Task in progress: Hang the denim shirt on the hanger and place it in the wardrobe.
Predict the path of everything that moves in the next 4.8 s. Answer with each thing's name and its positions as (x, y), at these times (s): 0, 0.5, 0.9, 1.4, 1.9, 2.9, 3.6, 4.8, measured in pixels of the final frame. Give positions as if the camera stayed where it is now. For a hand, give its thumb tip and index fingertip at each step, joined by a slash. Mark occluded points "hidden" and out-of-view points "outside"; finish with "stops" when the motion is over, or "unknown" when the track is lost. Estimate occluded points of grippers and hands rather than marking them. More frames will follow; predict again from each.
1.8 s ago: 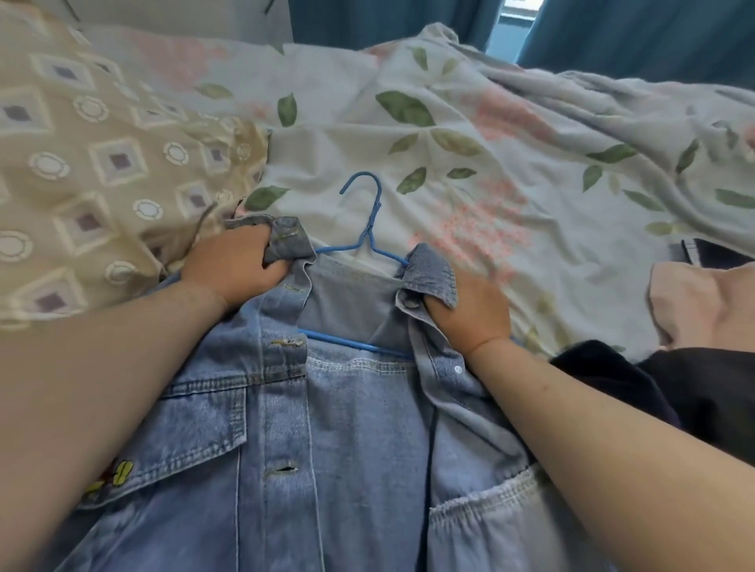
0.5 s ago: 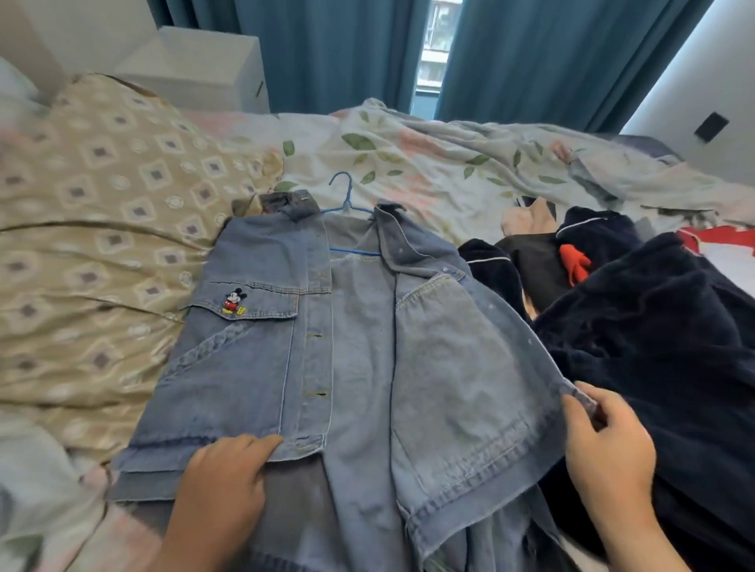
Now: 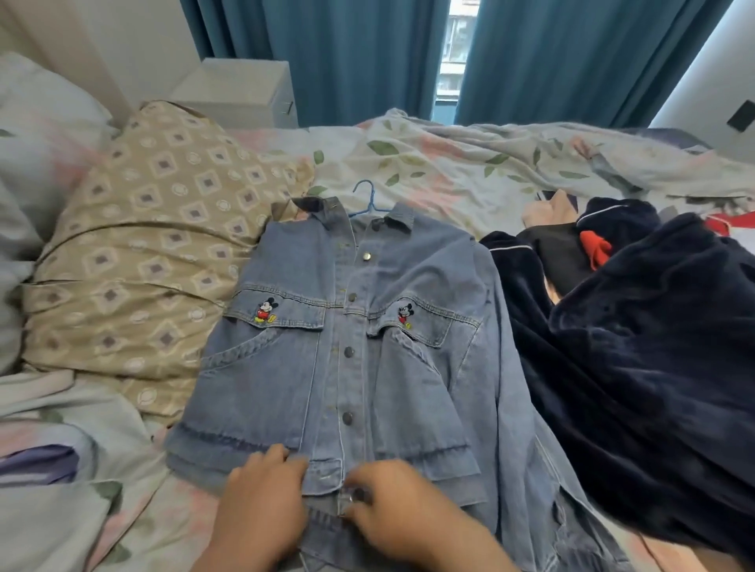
left hand: (296, 479)/(309, 457) (327, 416)/(340, 413) (348, 428)/(333, 407) (314, 418)/(320, 411) (334, 414)/(341, 409) (330, 392)/(338, 400) (345, 409)/(342, 404) (350, 395)/(346, 379)
right hand: (349, 499)/(345, 490) (352, 429)/(341, 418) (349, 418)/(347, 414) (346, 424)/(352, 416) (340, 418)/(353, 419) (339, 402)/(341, 403) (342, 400)/(343, 386) (347, 391)/(347, 386)

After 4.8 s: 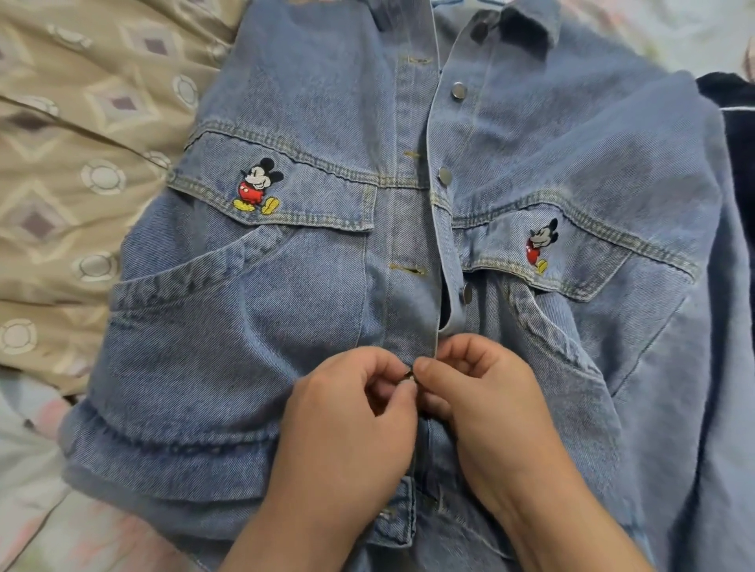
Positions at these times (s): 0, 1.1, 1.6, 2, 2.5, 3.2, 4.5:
blue denim shirt with Mickey Mouse patches: (425, 271) (414, 264) (408, 265) (412, 263) (410, 263) (419, 260) (416, 286)
left hand: (417, 383)/(412, 351) (391, 362)/(400, 360) (387, 359)/(388, 364) (398, 357)/(391, 359) (383, 352)/(382, 367) (452, 392)/(384, 361) (347, 347)/(366, 304)
right hand: (405, 362)/(416, 369) (395, 357)/(416, 342) (383, 366)/(394, 350) (398, 376)/(404, 394) (392, 364)/(383, 364) (494, 295)/(486, 272) (429, 332)/(431, 334)

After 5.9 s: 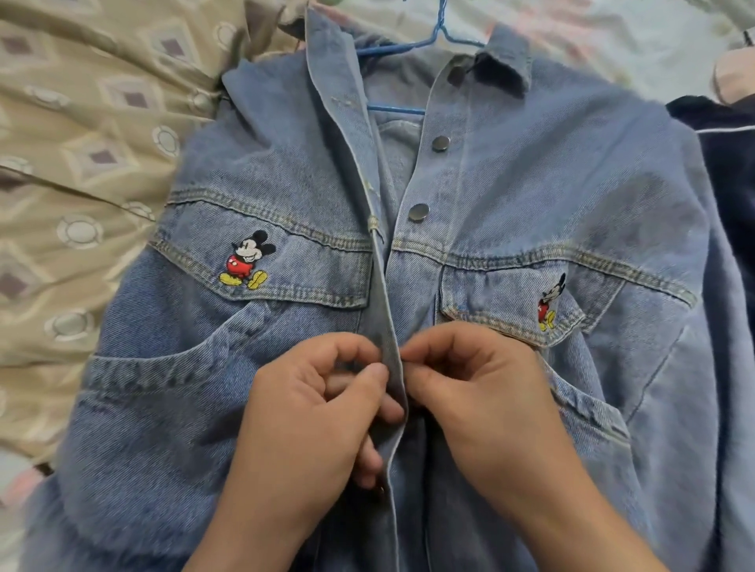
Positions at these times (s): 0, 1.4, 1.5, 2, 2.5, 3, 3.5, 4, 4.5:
blue denim shirt with Mickey Mouse patches: (401, 330) (398, 327) (399, 326) (400, 329) (410, 279) (415, 264) (413, 255) (402, 253) (404, 250)
left hand: (378, 365)/(387, 366) (370, 359)/(375, 369) (375, 357)/(380, 370) (395, 376)/(388, 357) (385, 341)/(395, 319) (438, 245)/(376, 214) (397, 233)/(389, 231) (396, 233)/(391, 234) (400, 213)/(420, 198)
right hand: (388, 369)/(385, 353) (392, 361)/(395, 352) (385, 370)/(390, 353) (392, 359)/(412, 356) (447, 330)/(450, 361) (452, 206)/(434, 196) (433, 245)/(406, 238) (405, 227)/(399, 212) (401, 220)/(411, 203)

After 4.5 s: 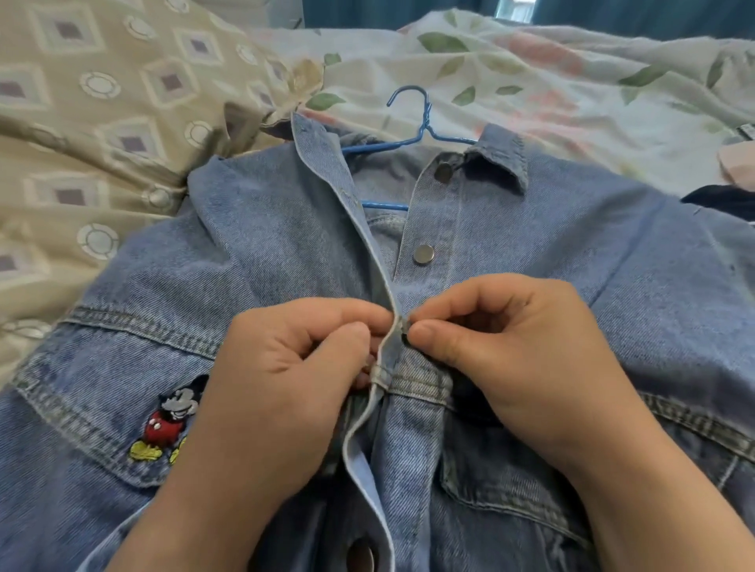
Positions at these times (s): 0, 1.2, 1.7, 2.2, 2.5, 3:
blue denim shirt with Mickey Mouse patches: (395, 389) (403, 404) (409, 410) (402, 405) (409, 391) (395, 325)
left hand: (387, 335)/(415, 314) (426, 349)/(381, 339) (407, 360)/(393, 338) (403, 345)/(394, 329) (401, 341)/(398, 324) (391, 246)/(379, 255)
right hand: (391, 339)/(402, 320) (405, 338)/(407, 314) (397, 344)/(385, 321) (395, 338)/(398, 339) (399, 330)/(404, 335) (408, 276)/(383, 261)

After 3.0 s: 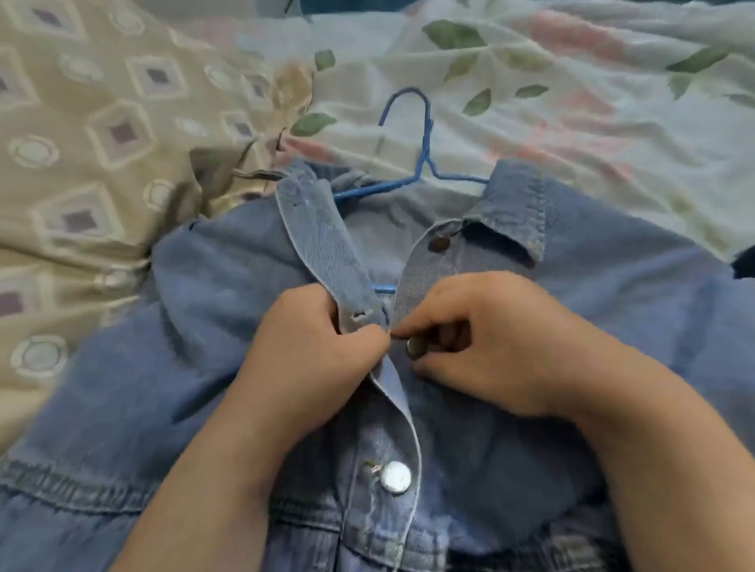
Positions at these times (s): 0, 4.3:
blue denim shirt with Mickey Mouse patches: (395, 430) (406, 340)
left hand: (389, 330)/(376, 333) (381, 298)/(392, 266)
right hand: (410, 361)/(381, 342) (423, 285)/(411, 252)

